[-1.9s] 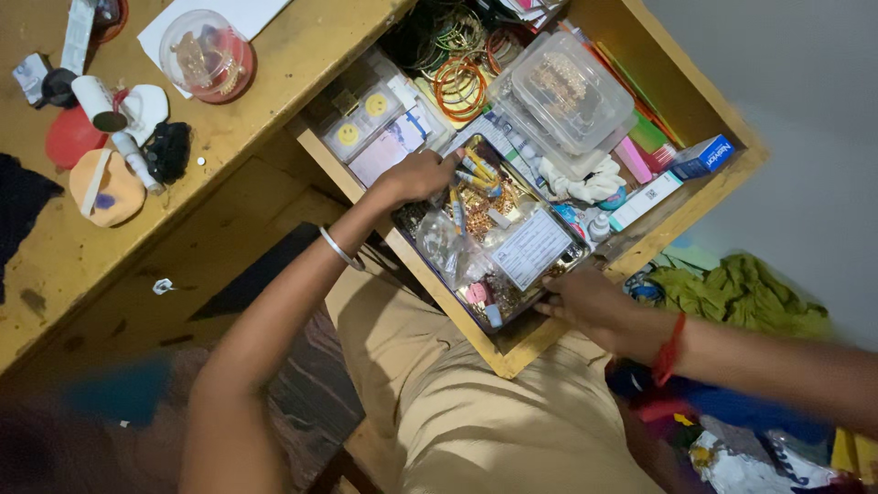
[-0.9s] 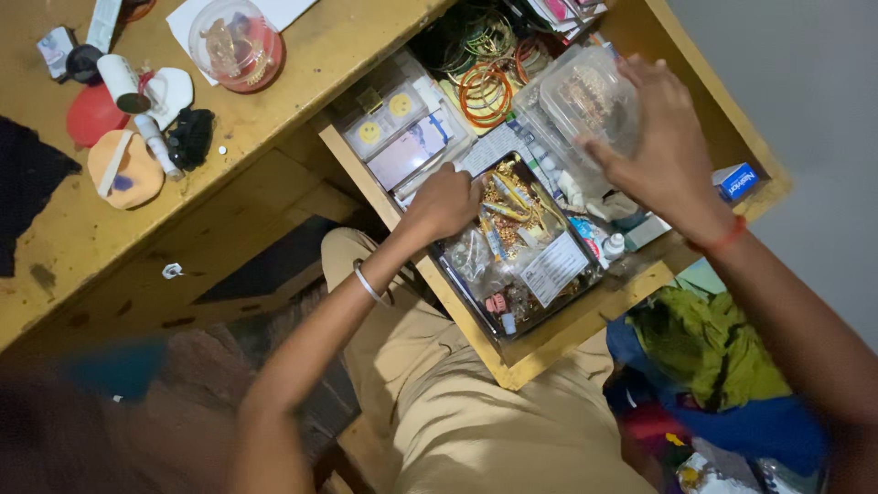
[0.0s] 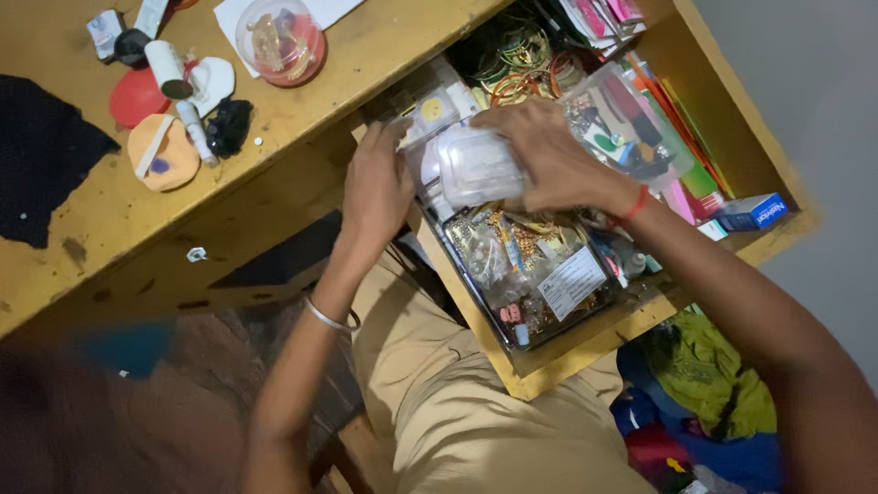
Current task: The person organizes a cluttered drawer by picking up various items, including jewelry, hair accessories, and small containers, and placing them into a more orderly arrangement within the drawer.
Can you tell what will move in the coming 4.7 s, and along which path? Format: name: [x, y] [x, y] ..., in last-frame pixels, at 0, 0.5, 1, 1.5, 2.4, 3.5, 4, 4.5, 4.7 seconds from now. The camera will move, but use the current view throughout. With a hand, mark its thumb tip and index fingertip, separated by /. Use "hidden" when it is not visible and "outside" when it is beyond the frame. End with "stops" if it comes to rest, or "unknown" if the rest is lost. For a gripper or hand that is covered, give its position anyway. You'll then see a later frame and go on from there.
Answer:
small clear box of gold beads: [476, 167] [451, 183] [458, 170] [443, 187] stops
larger clear box of hair clips: [626, 129] [626, 129] [602, 129] [611, 123] [593, 140] [503, 167] [441, 111] [423, 117] [426, 114]
left hand: [406, 159]/[411, 124] [419, 185]/[421, 143] [414, 167]/[422, 141] [443, 142]/[427, 122] [545, 129]/[536, 117] [447, 145]/[440, 122] [403, 157]/[386, 122] [416, 175]/[391, 128] [418, 160]/[383, 114]
right hand: [500, 212]/[479, 124] [490, 204]/[428, 151] [563, 157]/[575, 78] [601, 202]/[655, 110] [584, 217]/[610, 136] [534, 225]/[518, 142] [445, 180]/[464, 93] [445, 171]/[437, 82] [445, 148]/[438, 77]

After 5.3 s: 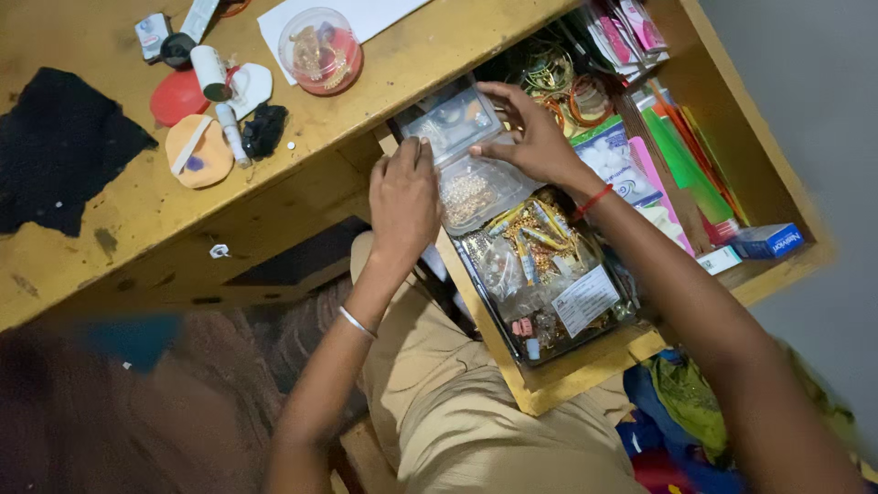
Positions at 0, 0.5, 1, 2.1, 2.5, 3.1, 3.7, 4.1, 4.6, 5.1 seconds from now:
small clear box of gold beads: [479, 189] [477, 186] [481, 181] [497, 180] [510, 176] [531, 185] stops
larger clear box of hair clips: [453, 122] [456, 121] [456, 121] [456, 121] [456, 121] [456, 121] [456, 121] [455, 119] [463, 111] [546, 92]
left hand: [438, 175]/[426, 142] [433, 180]/[439, 137] [447, 163]/[454, 132] [461, 179]/[447, 136] [472, 184]/[452, 130] [502, 192]/[507, 163] [449, 153]/[445, 131] [433, 158]/[423, 122] [459, 181]/[429, 144] [447, 186]/[448, 162]
right hand: [473, 157]/[477, 86] [494, 159]/[503, 146] [505, 145]/[509, 144] [500, 158]/[509, 163] [499, 156]/[505, 160] [659, 137]/[653, 123] [603, 187]/[604, 171] [487, 108]/[485, 108] [499, 101]/[494, 114] [602, 90]/[590, 95]

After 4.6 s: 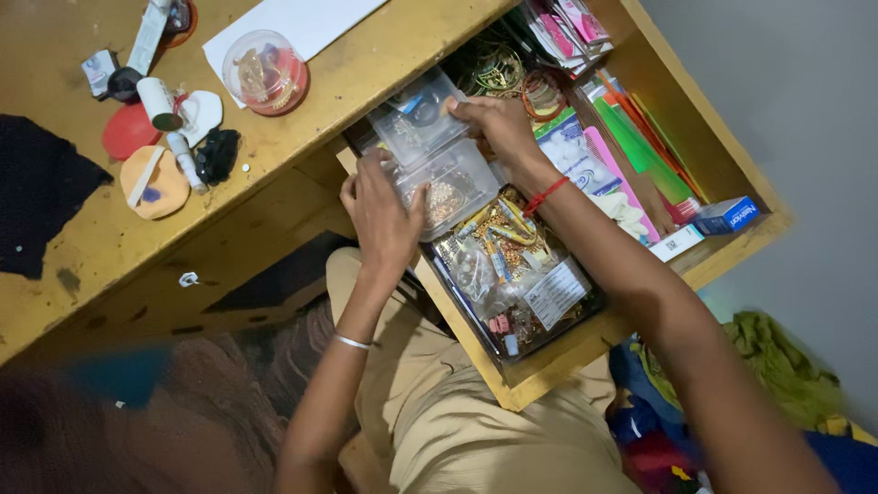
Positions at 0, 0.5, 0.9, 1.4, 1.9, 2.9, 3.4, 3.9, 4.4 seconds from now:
larger clear box of hair clips: [418, 117] [497, 90] [558, 103] [503, 140] [512, 138] [575, 143] [622, 167] [630, 186] [634, 182]
bag of cotton balls: [572, 155] [572, 155] [574, 156] [576, 156] [569, 143] [669, 122] stops
white and black scrunchie bunch: [621, 214] [621, 214] [621, 214] [621, 214] [621, 214] [649, 220] [716, 192] [701, 202] hidden
black scrunchie: hidden hidden hidden hidden hidden hidden [706, 118] [684, 126] [637, 138]
beige braided hair tie: hidden hidden hidden hidden hidden hidden [681, 141] [664, 128] [567, 167]
left hand: [424, 186]/[388, 153] [412, 193]/[411, 169] [502, 135]/[496, 131] [468, 140]/[468, 157] [474, 142]/[466, 148] [523, 135]/[483, 84] [566, 153]/[531, 115] [586, 182]/[545, 149] [583, 174]/[555, 145]
right hand: [454, 104]/[453, 116] [554, 83]/[543, 89] [635, 121]/[619, 120] [551, 206]/[591, 146] [550, 177]/[587, 137] [621, 234]/[607, 222] [713, 138]/[707, 133] [687, 132]/[684, 127] [635, 217]/[627, 197]

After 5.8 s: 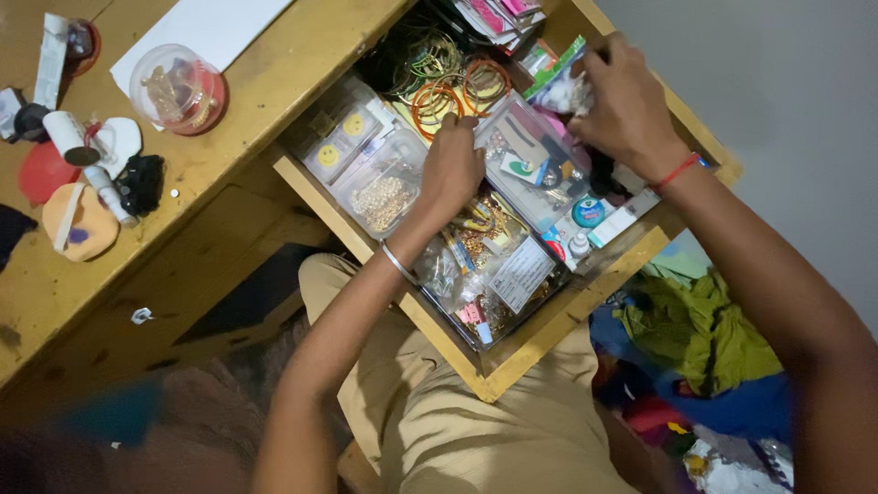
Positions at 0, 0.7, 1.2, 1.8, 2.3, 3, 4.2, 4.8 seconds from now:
bag of cotton balls: [564, 85] [450, 138] [352, 123] [329, 121] [336, 132] [333, 133] [327, 137] [327, 137]
white and black scrunchie bunch: [620, 176] [620, 176] [620, 176] [620, 176] [620, 176] [620, 176] [677, 129] [609, 205]
black scrunchie: [575, 109] [575, 109] [575, 109] [575, 109] [575, 109] [575, 109] [607, 140] [596, 240]
left hand: [480, 149]/[473, 121] [423, 122]/[431, 124] [349, 150]/[316, 131] [348, 165]/[333, 118] [340, 151]/[320, 129] [347, 150]/[332, 137] [596, 143]/[596, 130] [578, 248]/[579, 231]
right hand: [572, 126]/[576, 79] [486, 154]/[497, 118] [371, 133]/[376, 120] [349, 116]/[335, 96] [337, 115]/[342, 104] [368, 124]/[365, 110] [693, 119]/[695, 90] [619, 239]/[605, 223]

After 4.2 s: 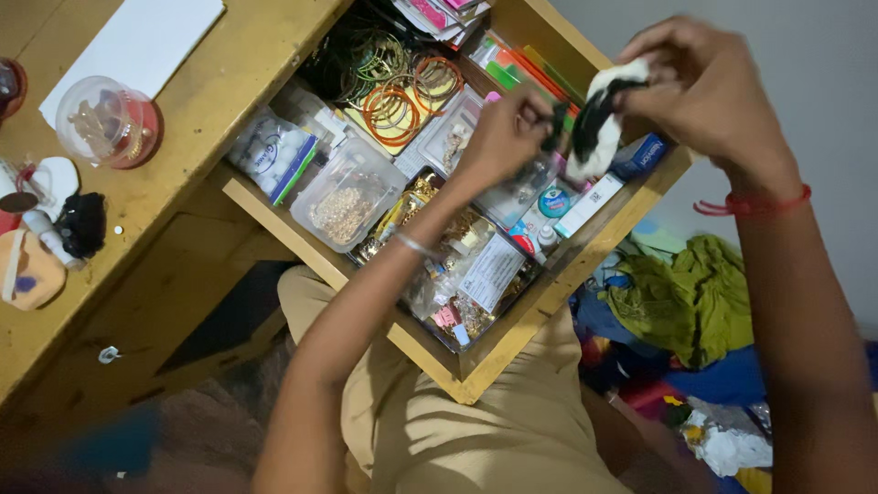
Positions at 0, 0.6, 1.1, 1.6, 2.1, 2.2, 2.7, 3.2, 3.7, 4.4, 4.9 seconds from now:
white and black scrunchie bunch: [602, 118] [554, 197] [507, 214] stops
black scrunchie: [553, 126] [553, 229] [556, 219] [560, 208] stops
round clear and pink container: [107, 123] [107, 123] [107, 123] [107, 123] [101, 108] [104, 95] [406, 45] [396, 105] [377, 100] stops
small white floral hair clip: hidden hidden [467, 119] [417, 16] outside stops
peach powder puff: [27, 269] [27, 269] [27, 269] [27, 269] [27, 269] [27, 269] hidden hidden hidden [10, 239] [19, 237]
short white cylinder with dark end: [10, 188] [10, 188] [10, 188] [10, 188] [10, 188] [10, 188] [10, 188] [10, 188] [10, 188] [10, 188] [1, 130]
left hand: [543, 130]/[541, 117] [536, 239]/[537, 221] [429, 169]/[426, 129] [256, 123]/[235, 92] [117, 105]/outside [133, 105]/outside [352, 141]/[318, 83] [377, 169]/[349, 118] [300, 137]/[288, 103] [20, 234]/outside [32, 233]/outside
right hand: [627, 102]/[626, 72] [571, 229]/[557, 213] [434, 148]/[420, 126] outside [127, 116]/[71, 48] [136, 95]/[94, 34] [423, 46]/[417, 16] [413, 88]/[407, 81] [352, 66]/[350, 48] [14, 216]/outside outside

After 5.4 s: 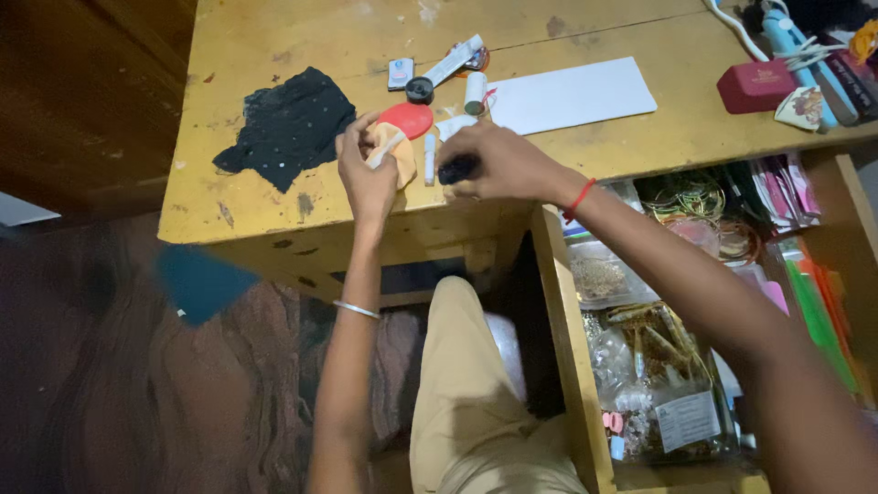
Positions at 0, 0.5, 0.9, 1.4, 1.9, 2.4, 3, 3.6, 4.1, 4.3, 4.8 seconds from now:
peach powder puff: [391, 154] [410, 158] [428, 161] [570, 209] [662, 283] [670, 291] [706, 278] [697, 269] [748, 373] stops
slim white lip balm tube: [429, 159] [419, 151] [423, 146] [568, 190] [670, 264] [680, 265] [741, 234] hidden hidden hidden hidden
black scrunchie: [458, 169] hidden hidden hidden [746, 295] [752, 281] [757, 251] [748, 257] [756, 314] [760, 338] [769, 403]
blue shield badge with white back: [454, 128] [454, 128] [447, 124] [689, 179] [723, 253] [723, 257] [716, 261] stops
left hand: [382, 157]/[378, 118] [430, 157]/[411, 137] [431, 157]/[414, 132] [571, 206]/[563, 185] [674, 266]/[672, 257] [689, 263]/[681, 260] [704, 251]/[714, 251] [676, 265]/[682, 233] [730, 336]/[750, 313] [714, 324]/[733, 301] [727, 321]/[735, 305]
right hand: [457, 180]/[448, 160] [472, 115]/[479, 127] [441, 150]/[462, 140] [727, 177]/[717, 197] [756, 268]/[755, 281] [768, 254]/[748, 257] [734, 250]/[758, 240] [769, 263]/[766, 248] [750, 269]/[773, 268] [775, 261]/[791, 268] [838, 382]/[843, 355]

